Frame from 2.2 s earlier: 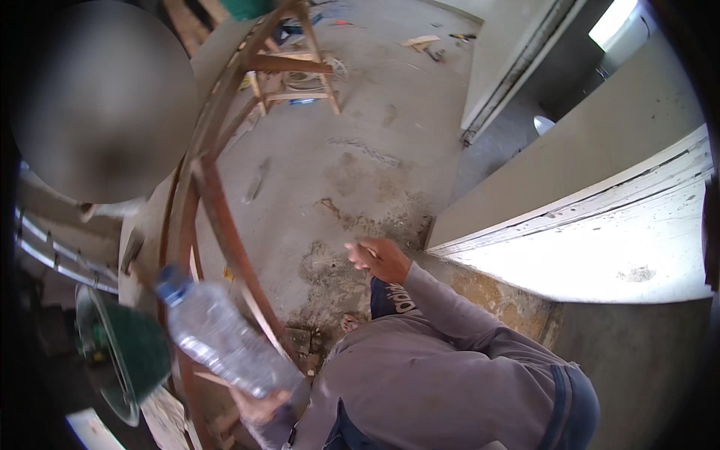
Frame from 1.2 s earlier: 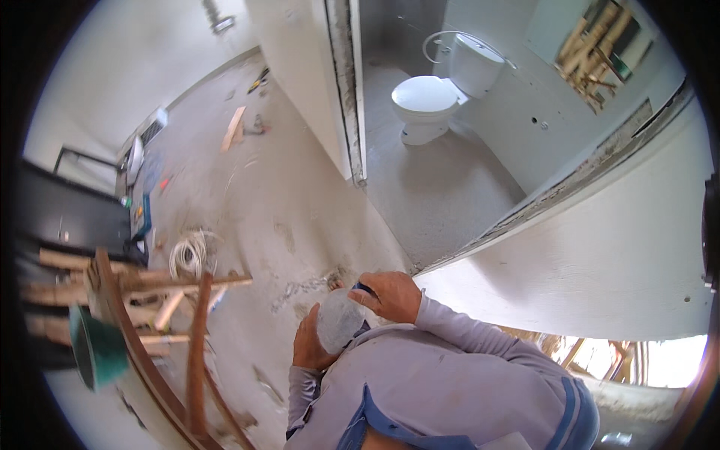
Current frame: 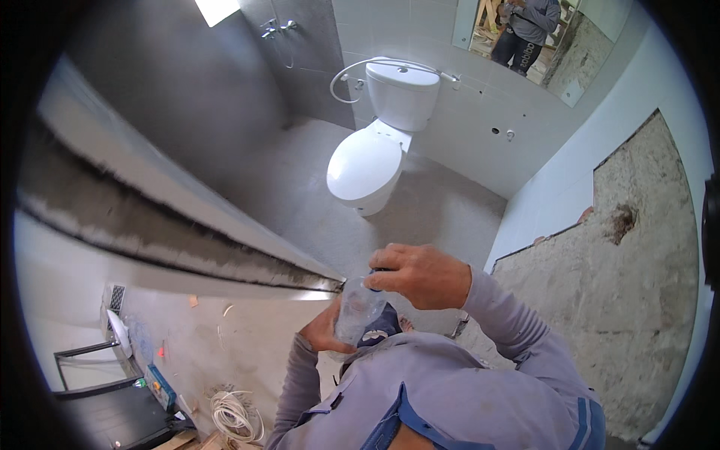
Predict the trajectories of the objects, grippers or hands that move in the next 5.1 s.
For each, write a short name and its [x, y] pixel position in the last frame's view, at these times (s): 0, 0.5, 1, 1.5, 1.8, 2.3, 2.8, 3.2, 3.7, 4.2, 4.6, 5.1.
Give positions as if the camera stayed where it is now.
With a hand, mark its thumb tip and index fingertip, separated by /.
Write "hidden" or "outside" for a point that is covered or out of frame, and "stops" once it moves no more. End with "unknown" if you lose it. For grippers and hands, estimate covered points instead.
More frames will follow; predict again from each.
clear plastic bottle: [359, 309] [349, 126] [349, 84] [334, 90] [316, 88] [269, 89] [273, 85] [273, 85] [274, 87] stops
blue bottle cap: [377, 272] hidden hidden hidden [299, 83] [244, 89] [248, 85] [250, 85] [251, 87] stops
white handheld bidet sprayer: [449, 78] [449, 78] [449, 78] [446, 85] [446, 67] [317, 14] [297, 30] [294, 31] stops
left hand: [356, 350]/[358, 294] [333, 145]/[365, 122] [352, 90]/[353, 84] [355, 98]/[329, 92] [336, 98]/[306, 86] [279, 102]/[252, 79] [283, 95]/[255, 77] [284, 95]/[256, 76] stops
right hand: [389, 284]/[375, 275] [371, 127]/[370, 119] [379, 90]/[374, 80] [461, 92]/[449, 92] [460, 68]/[453, 70] [331, 24]/[329, 39] [309, 28]/[307, 51] stops

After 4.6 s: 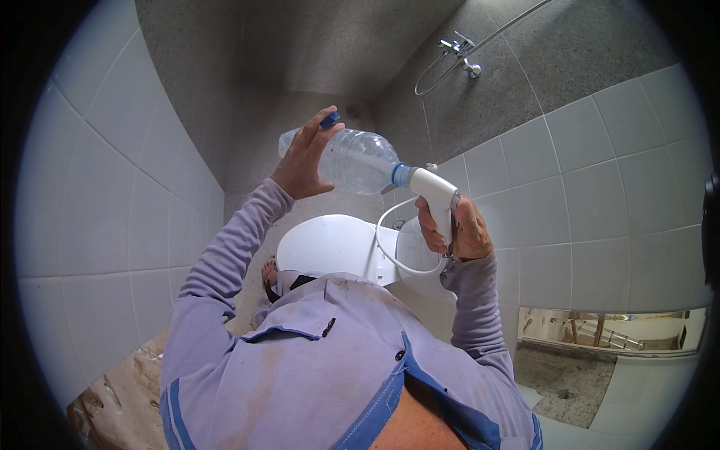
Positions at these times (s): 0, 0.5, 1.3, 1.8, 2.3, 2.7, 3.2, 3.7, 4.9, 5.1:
clear plastic bottle: [343, 160] [344, 162] [345, 165] [346, 169] [348, 172] [348, 173] [346, 174] stops
blue bottle cap: [330, 120] [330, 123] [332, 127] [334, 132] [336, 135] [336, 136] [334, 138] [333, 138] [335, 143] [335, 144]

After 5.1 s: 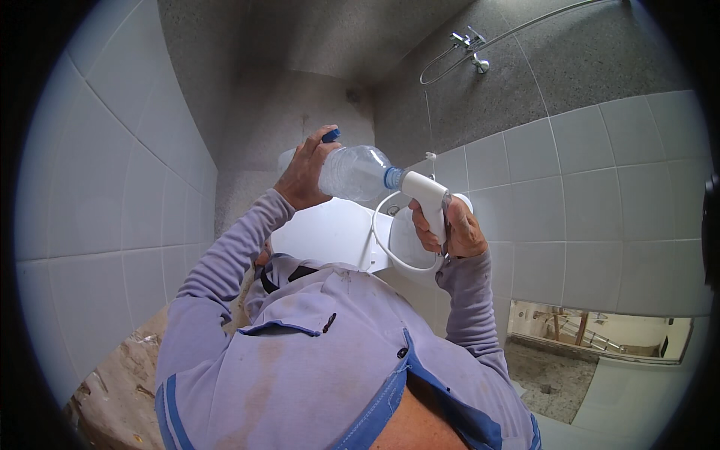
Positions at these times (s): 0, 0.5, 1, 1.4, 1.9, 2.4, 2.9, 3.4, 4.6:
clear plastic bottle: [340, 172] [339, 173] [342, 177] [348, 177] [383, 173] [393, 185] [384, 181] [387, 173] [368, 241]
white handheld bidet sprayer: [431, 198] [429, 196] [428, 197] [438, 199] [428, 187] [434, 198] [429, 195] [427, 193] [444, 249]
left hand: [344, 195]/[340, 145] [342, 193]/[339, 147] [345, 200]/[340, 150] [348, 202]/[344, 148] [375, 229]/[378, 154] [395, 237]/[390, 173] [389, 229]/[388, 166] [382, 222]/[386, 165] [358, 264]/[388, 234]
right hand: [463, 201]/[415, 207] [461, 200]/[414, 206] [461, 199]/[415, 206] [468, 209]/[427, 204] [370, 214]/[422, 168] [383, 222]/[431, 182] [379, 228]/[423, 175] [384, 213]/[422, 176] [435, 279]/[413, 215]

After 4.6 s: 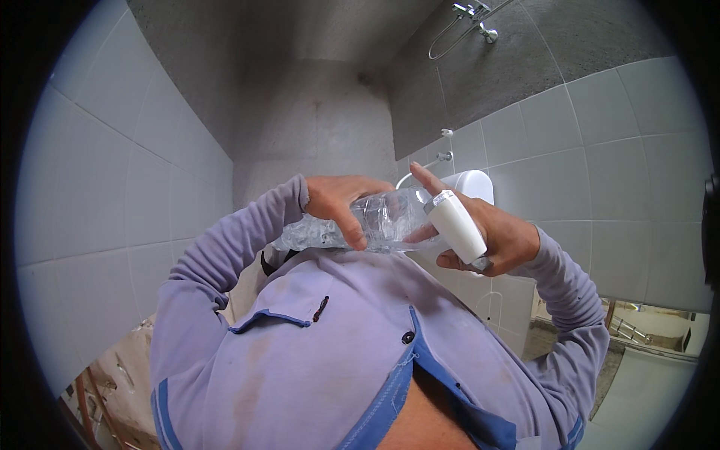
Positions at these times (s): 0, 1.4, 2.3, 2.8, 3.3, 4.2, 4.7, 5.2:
clear plastic bottle: [366, 222] [339, 156] [302, 134] [306, 131] [304, 130] [310, 131] [314, 133] [317, 137]
blue bottle cap: hidden [326, 119] [272, 100] [290, 92] [296, 92] [304, 92] [311, 93] [313, 98]
white handheld bidet sprayer: [457, 227] [469, 151] [373, 151] [396, 135] [403, 138] [407, 139] stops
left hand: [356, 250]/[394, 214] [342, 193]/[338, 132] [318, 162]/[284, 106] [327, 155]/[301, 98] [324, 152]/[304, 98] [328, 152]/[311, 101] [330, 155]/[317, 101] [337, 157]/[319, 107]
right hand: [449, 264]/[414, 185] [436, 178]/[461, 152] [387, 186]/[378, 144] [444, 126]/[375, 150] [453, 123]/[389, 158] [452, 131]/[395, 157] stops

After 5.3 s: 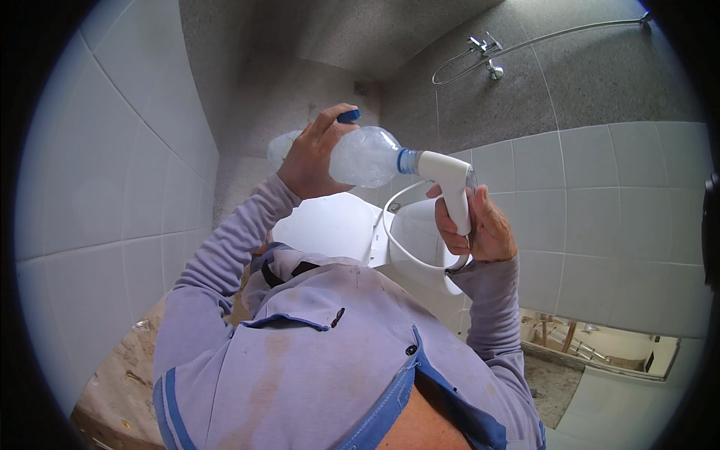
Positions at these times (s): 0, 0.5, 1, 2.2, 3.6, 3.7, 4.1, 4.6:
left hand: [359, 180]/[359, 128] [362, 181]/[360, 127] [362, 180]/[361, 128] [364, 184]/[362, 129] [363, 198]/[357, 140] stops

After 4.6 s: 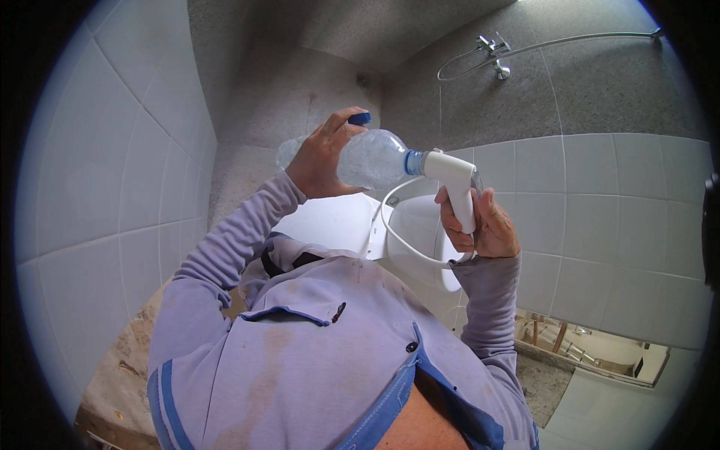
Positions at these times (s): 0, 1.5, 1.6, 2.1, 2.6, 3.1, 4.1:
clear plastic bottle: [353, 159] [408, 159] [410, 160] [398, 167] [380, 156] [383, 174] [372, 190]
blue bottle cap: [359, 118] [402, 111] [406, 114] [493, 175] [442, 204] [436, 172] hidden
white handheld bidet sprayer: [456, 181] [450, 95] [454, 99] [545, 172] [484, 188] [472, 177] [408, 181]
left hand: [368, 188]/[367, 132] [397, 192]/[421, 121] [399, 195]/[425, 124] [389, 202]/[406, 135] [371, 189]/[385, 125] [372, 205]/[389, 147] [371, 216]/[388, 170]
right hand: [497, 186]/[442, 200] [417, 116]/[413, 110] [422, 118]/[419, 111] [499, 191]/[489, 168] [447, 220]/[438, 197] [426, 189]/[439, 165] [408, 203]/[422, 182]

